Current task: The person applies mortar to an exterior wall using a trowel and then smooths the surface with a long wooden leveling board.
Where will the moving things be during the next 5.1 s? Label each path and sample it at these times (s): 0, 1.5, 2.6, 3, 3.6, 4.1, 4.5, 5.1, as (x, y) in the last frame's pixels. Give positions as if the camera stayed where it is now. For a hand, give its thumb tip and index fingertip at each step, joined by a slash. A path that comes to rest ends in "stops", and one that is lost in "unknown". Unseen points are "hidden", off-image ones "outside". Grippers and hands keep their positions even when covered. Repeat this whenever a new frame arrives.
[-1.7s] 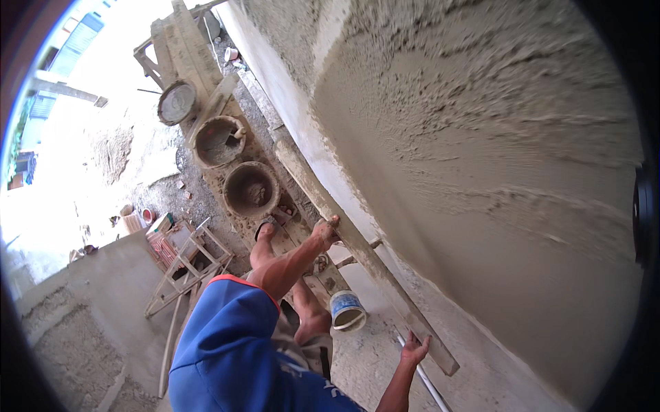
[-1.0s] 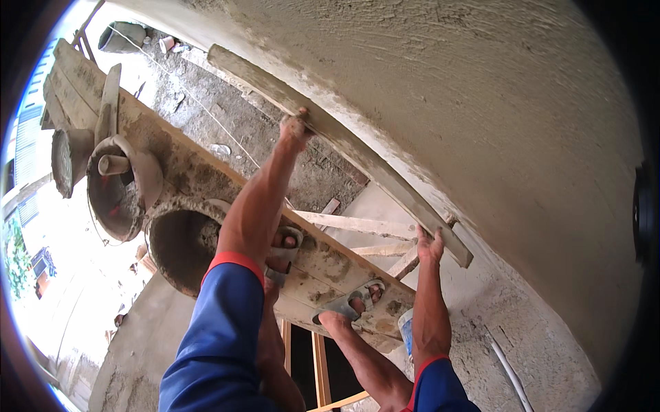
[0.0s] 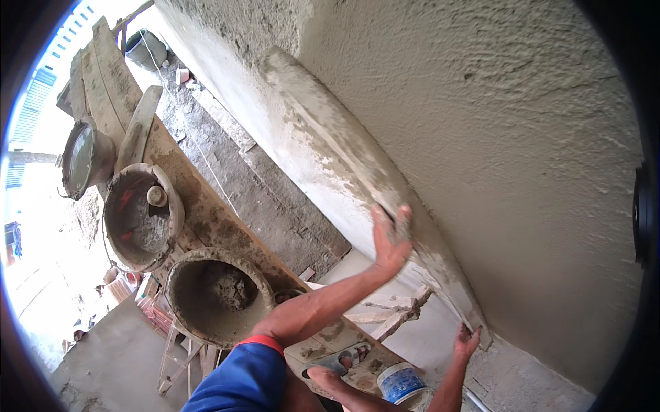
long wooden leveling board: (402, 206) (552, 274) hidden hidden hidden hidden hidden hidden
left hand: (405, 204)/(388, 197) (634, 246)/(601, 238) unknown
right hand: (483, 326)/(476, 318) (562, 383)/(557, 374) unknown

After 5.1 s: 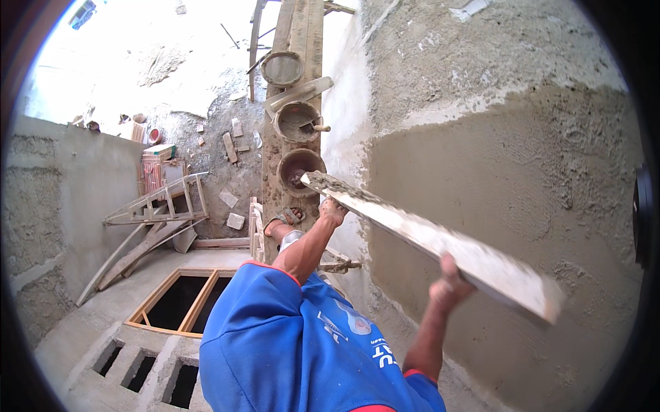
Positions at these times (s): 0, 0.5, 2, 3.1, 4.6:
long wooden leveling board: (379, 212) (365, 195) (380, 202) (363, 248) (382, 219)
left hand: (327, 193)/(342, 192) (329, 188)/(346, 189) (343, 179)/(338, 170) (364, 206)/(358, 207) (392, 198)/(383, 195)
right hand: (443, 258)/(466, 245) (388, 209)/(406, 199) (414, 229)/(449, 210) (379, 341)/(378, 335) (382, 313)/(381, 309)

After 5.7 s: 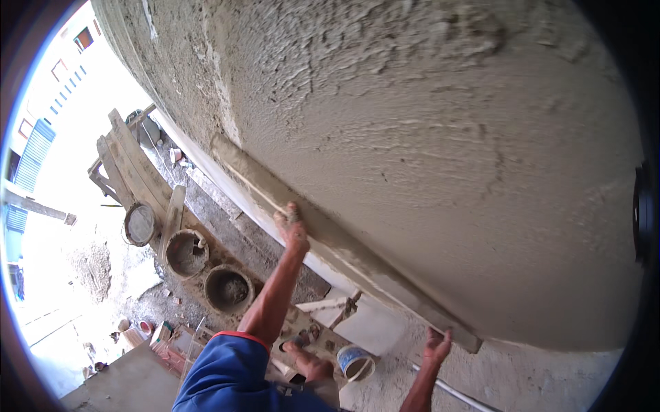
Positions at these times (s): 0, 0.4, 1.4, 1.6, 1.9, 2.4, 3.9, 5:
long wooden leveling board: (340, 247) (379, 245) (400, 229) (472, 242) (509, 236) (523, 232) hidden (426, 350)
left hand: (290, 202)/(290, 211) (343, 213)/(331, 212) (275, 141)/(266, 127) (313, 162)/(315, 118) (407, 179)/(387, 122) (323, 80)/(292, 39) unknown
right hand: (450, 330)/(447, 322) (501, 348)/(497, 340) (520, 337)/(514, 328) (564, 353)/(557, 343) (582, 360)/(576, 348) (586, 350)/(576, 339) unknown

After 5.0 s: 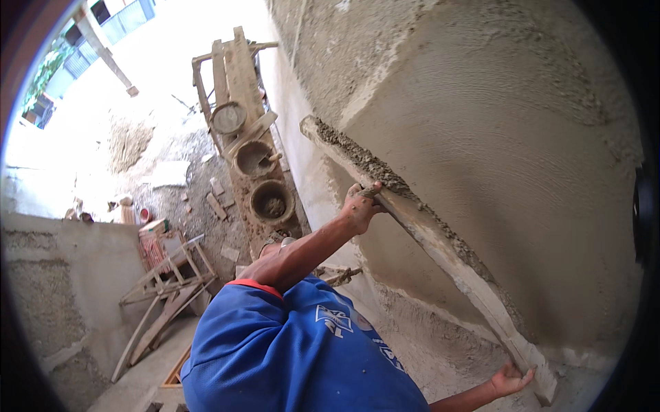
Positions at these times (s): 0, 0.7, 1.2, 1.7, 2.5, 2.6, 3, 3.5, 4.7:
long wooden leveling board: (433, 237) (333, 209) (301, 201) (283, 190) (350, 216) (371, 234) (384, 248) (398, 252) (455, 182)
left hand: (378, 182)/(382, 185) (298, 207)/(307, 207) (285, 208)/(297, 206) (310, 193)/(314, 167) (283, 206)/(282, 210) (287, 207)/(297, 211) (317, 184)/(327, 186) (364, 179)/(358, 186) (449, 102)/(433, 107)
right hand: (534, 369)/(536, 361) (434, 225)/(468, 204) (305, 200)/(318, 184) (313, 195)/(333, 173) (414, 222)/(465, 172) (432, 249)/(485, 202) (487, 353)/(499, 346) (443, 345)/(441, 339) (464, 337)/(458, 343)

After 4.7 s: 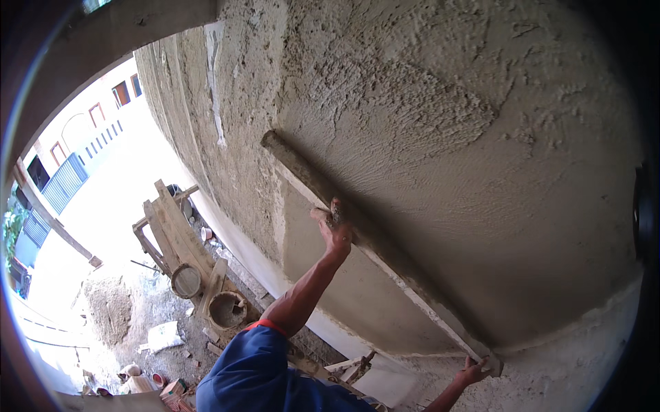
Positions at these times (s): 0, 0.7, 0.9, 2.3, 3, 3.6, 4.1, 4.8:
long wooden leveling board: (390, 260) (389, 202) (397, 171) (472, 161) (511, 143) (566, 62) (569, 42) (477, 206)
left hand: (338, 201)/(328, 214) (305, 114)/(299, 118) (276, 70)/(280, 68) (326, 44)/(329, 53) (334, 16)/(340, 36) outside outside (328, 99)/(331, 108)
right hand: (488, 360)/(488, 364) (497, 348)/(516, 339) (512, 328)/(532, 317) (573, 334)/(586, 326) (596, 322)/(612, 308) unknown

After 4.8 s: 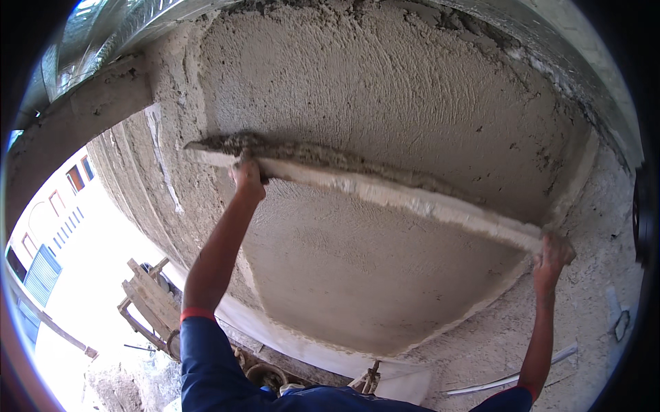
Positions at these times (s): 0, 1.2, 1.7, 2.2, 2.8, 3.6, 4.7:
long wooden leveling board: (376, 188) (333, 328) (282, 367) (266, 379) (222, 405) (201, 399) (193, 407)
left hand: (246, 149)/(251, 155) (269, 335)/(279, 332) (269, 382)/(273, 376) (270, 388)/(276, 384) outside/(199, 408) outside outside
right hand: (539, 255)/(547, 234) (503, 272)/(499, 261) (307, 350)/(293, 344) (262, 383)/(256, 375) outside (289, 378)/(288, 377) (254, 356)/(252, 356)

